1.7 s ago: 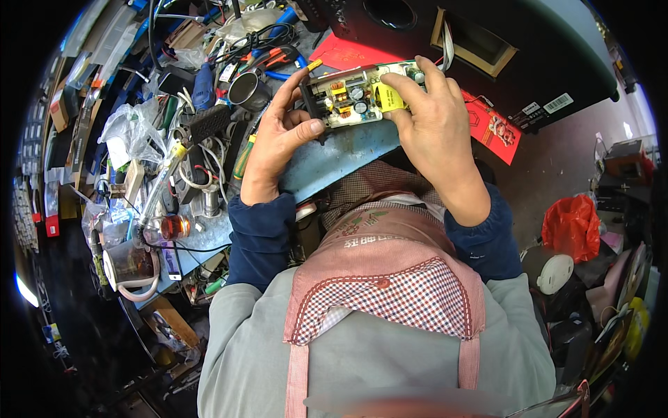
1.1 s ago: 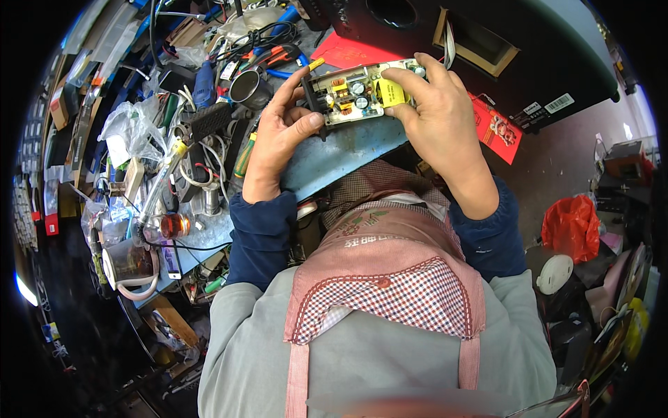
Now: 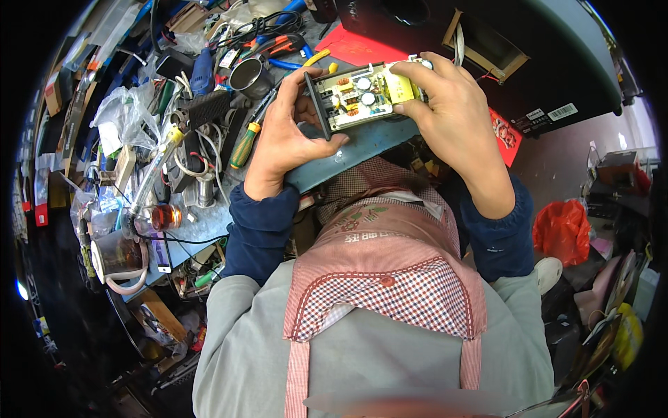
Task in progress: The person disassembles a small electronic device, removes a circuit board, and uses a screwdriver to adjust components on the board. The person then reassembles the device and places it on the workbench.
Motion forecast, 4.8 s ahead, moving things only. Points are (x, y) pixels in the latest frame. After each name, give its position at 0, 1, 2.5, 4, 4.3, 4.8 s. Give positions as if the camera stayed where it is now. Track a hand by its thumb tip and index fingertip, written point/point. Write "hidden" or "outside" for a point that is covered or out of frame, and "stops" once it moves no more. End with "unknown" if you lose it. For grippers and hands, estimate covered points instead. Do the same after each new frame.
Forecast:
circuit board module with black faceplate: (367, 95) (372, 94) (369, 90) (385, 90) stops
left hand: (344, 142)/(318, 69) (347, 143)/(322, 70) (335, 138)/(305, 55) (341, 82)/(334, 36) (345, 88)/(321, 33) (304, 45)/(321, 32)
right hand: (403, 101)/(399, 67) (407, 104)/(402, 68) (432, 112)/(409, 50) (399, 134)/(421, 101) (394, 135)/(413, 101) (450, 80)/(455, 67)

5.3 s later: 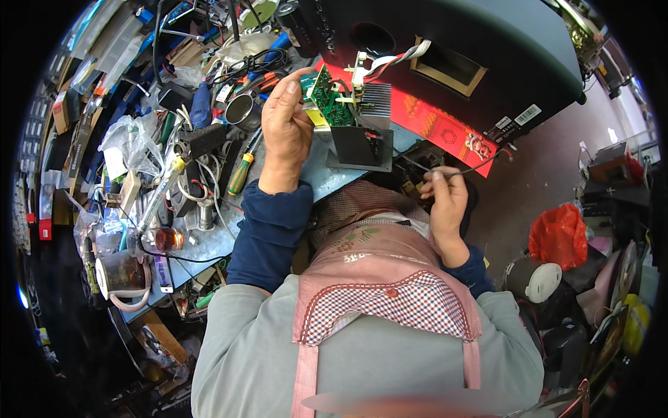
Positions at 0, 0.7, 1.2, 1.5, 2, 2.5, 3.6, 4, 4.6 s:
left hand: (292, 82)/(307, 66) (277, 86)/(294, 69) (253, 87)/(273, 79) (246, 92)/(264, 90) (269, 89)/(285, 78) (278, 91)/(292, 78) (321, 140)/(324, 83) (322, 138)/(323, 81) (332, 145)/(328, 86)
right hand: (436, 173)/(433, 172) (441, 202)/(446, 209) stops

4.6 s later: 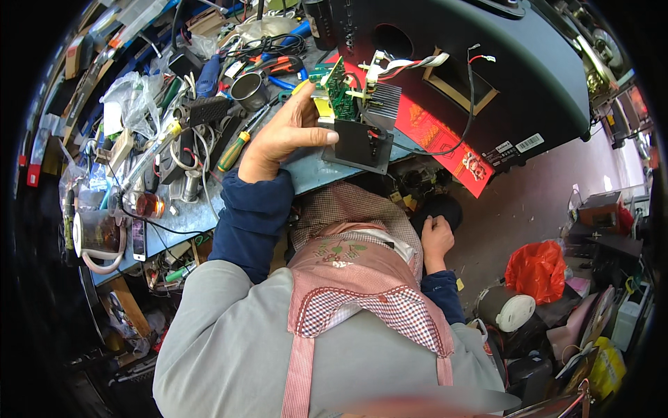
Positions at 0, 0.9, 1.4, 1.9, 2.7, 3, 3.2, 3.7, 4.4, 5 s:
circuit board module with black faceplate: (358, 113) (354, 113) (354, 109) (354, 108) (356, 112) (362, 111) (364, 110) (366, 110) (353, 94) (343, 87)
left hand: (332, 138)/(340, 79) (312, 108)/(317, 70) (313, 108)/(317, 72) (311, 109)/(316, 68) (315, 112)/(319, 71) (339, 116)/(342, 70) (347, 119)/(355, 66) (368, 147)/(368, 91) (341, 131)/(346, 77) (334, 120)/(334, 73)
right hand: (430, 216)/(434, 225) (429, 216)/(433, 223) (429, 216)/(432, 223) (428, 216)/(432, 222) (428, 215)/(432, 223) (429, 216)/(433, 224) (430, 216)/(433, 225) (427, 210)/(430, 218) (386, 123)/(392, 96) (369, 113)/(370, 103)

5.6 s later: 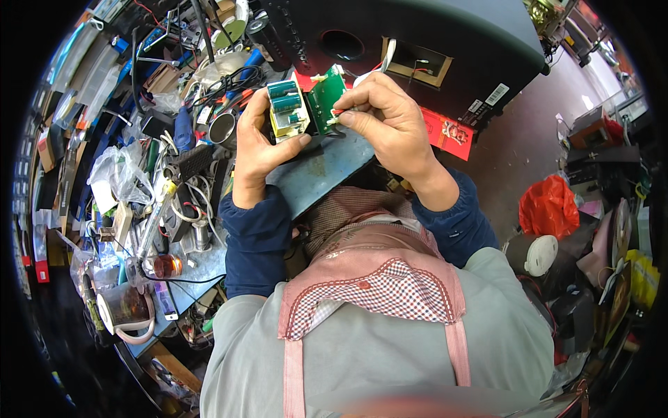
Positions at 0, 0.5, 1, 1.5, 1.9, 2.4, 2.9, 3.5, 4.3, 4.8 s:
circuit board module with black faceplate: (306, 106) (326, 105) (351, 110) (356, 105) (356, 102) (347, 126) (342, 130) (349, 126) (336, 131) (336, 130)
green and yellow screwdriver: (230, 182) (230, 182) (230, 182) (230, 182) (230, 182) (230, 182) (232, 182) (261, 218) (269, 214) (265, 205)
left hand: (306, 137)/(291, 89) (333, 153)/(299, 74) (312, 156)/(289, 84) (334, 150)/(306, 74) (342, 150)/(293, 67) (344, 178)/(290, 126) (237, 188)/(232, 180) (269, 220)/(257, 207) (280, 217)/(269, 204) (267, 203)/(267, 198)
right hand: (343, 117)/(338, 110) (349, 120)/(358, 108) (399, 107)/(407, 111) (403, 112)/(401, 100) (395, 110)/(390, 95) (374, 111)/(375, 91) (368, 111)/(370, 94) (378, 117)/(390, 93) (328, 170)/(317, 150) (326, 167)/(311, 151)

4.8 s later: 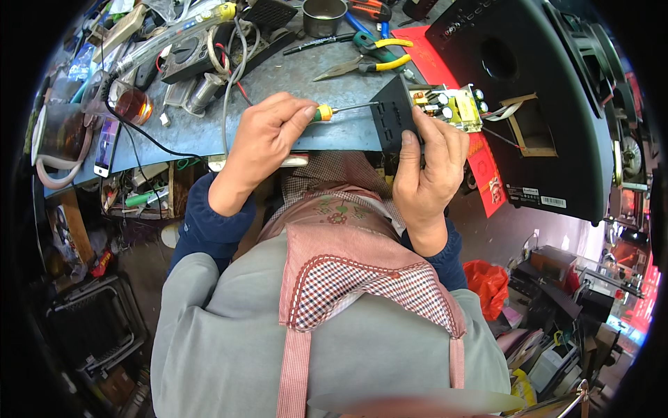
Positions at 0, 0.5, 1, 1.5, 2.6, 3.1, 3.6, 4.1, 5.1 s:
circuit board module with black faceplate: (430, 109) (430, 110) (430, 109) (443, 114) stops
green and yellow screwdriver: (312, 114) (311, 108) (310, 107) (315, 108) (321, 97) (326, 90) (339, 130) (335, 156) (318, 104)
left hand: (312, 112)/(312, 107) (303, 87)/(299, 100) (287, 87)/(287, 89) (288, 83)/(289, 97) (279, 69)/(290, 74) (293, 61)/(299, 86) (372, 82)/(373, 74) (384, 78)/(375, 80) (292, 110)/(293, 95)
right hand: (408, 133)/(415, 110) (407, 134)/(415, 108) (408, 137)/(422, 112) (325, 113)/(312, 106) (329, 82)/(328, 91) (342, 71)/(333, 86) (352, 98)/(341, 113) (341, 125)/(337, 136) (340, 93)/(325, 103)

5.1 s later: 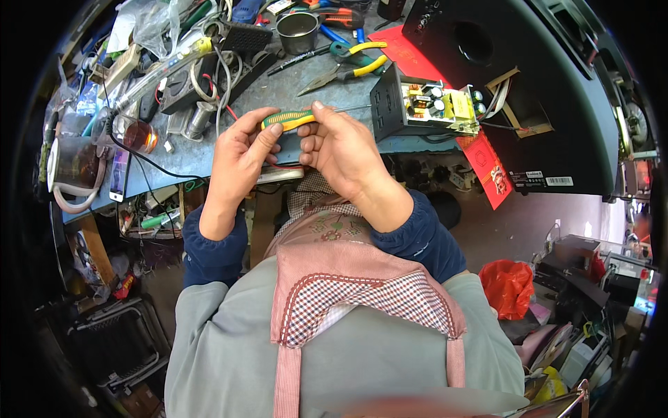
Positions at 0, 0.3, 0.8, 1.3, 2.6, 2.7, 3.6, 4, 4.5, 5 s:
circuit board module with black faceplate: (426, 108) (426, 108) (426, 108) (424, 103) (439, 110) stops
green and yellow screwdriver: (300, 117) (301, 113) (307, 108) (309, 105) (301, 106) (298, 106) (300, 108) (302, 112) (325, 135) (334, 151)
left hand: (278, 126)/(279, 113) (278, 122)/(280, 108) (281, 119)/(281, 101) (275, 88)/(284, 119) (274, 82)/(277, 99) (268, 97)/(268, 92) (267, 97)/(272, 96) (270, 90)/(276, 93) (354, 88)/(353, 82) (380, 106)/(374, 110)
right hand: (319, 103)/(308, 115) (321, 102)/(311, 110) (317, 131)/(311, 124) (390, 120)/(396, 98) (322, 93)/(312, 99) (321, 85)/(308, 99) (314, 86)/(319, 88) (317, 97)/(321, 89) (343, 99)/(334, 107) (348, 115)/(342, 125)

